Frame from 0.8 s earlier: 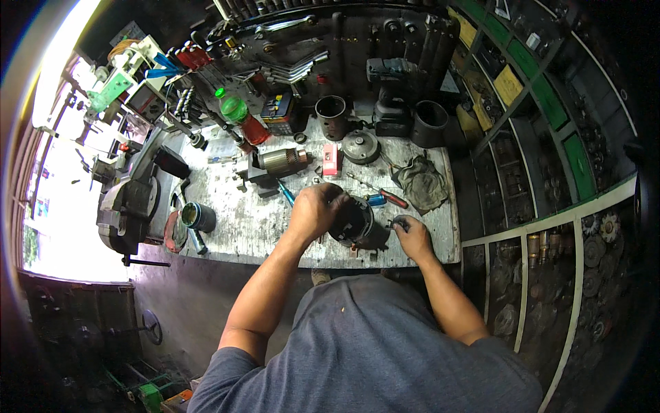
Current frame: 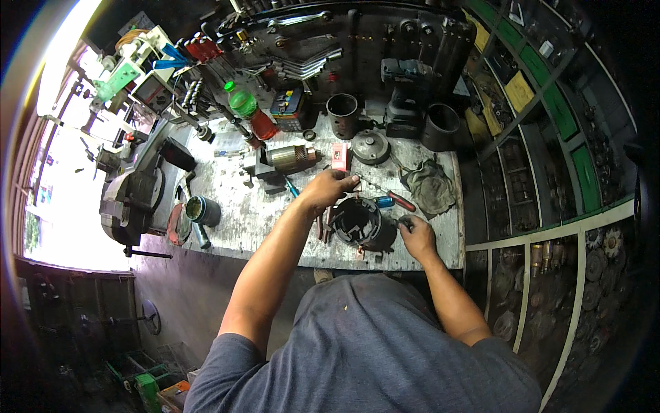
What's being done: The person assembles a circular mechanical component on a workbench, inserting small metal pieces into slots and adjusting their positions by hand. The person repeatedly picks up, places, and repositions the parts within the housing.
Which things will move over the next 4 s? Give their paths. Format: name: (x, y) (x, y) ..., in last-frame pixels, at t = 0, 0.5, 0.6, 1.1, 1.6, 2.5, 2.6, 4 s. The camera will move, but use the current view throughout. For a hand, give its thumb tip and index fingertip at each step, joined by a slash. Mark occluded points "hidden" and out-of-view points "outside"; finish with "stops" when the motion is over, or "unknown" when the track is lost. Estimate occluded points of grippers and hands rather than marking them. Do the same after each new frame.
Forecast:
black cylindrical motor housing: (361, 223) (361, 223) (361, 223) (361, 223) (361, 223) (346, 226) (345, 226) (324, 261)
thin metal pick: hidden (328, 227) (329, 228) (329, 220) (321, 229) (339, 241) (342, 241) hidden
left hand: (357, 179)/(350, 185) (331, 232)/(326, 219) (333, 236)/(328, 223) (326, 226)/(326, 220) (299, 238)/(309, 229) (332, 249)/(331, 248) (334, 249)/(333, 250) (281, 385)/(280, 388)
right hand: (399, 224)/(402, 220) (400, 225)/(403, 221) (400, 225)/(403, 221) (399, 225)/(403, 219) (404, 226)/(412, 207) (343, 240)/(332, 216) (348, 238)/(338, 211) (252, 314)/(240, 304)

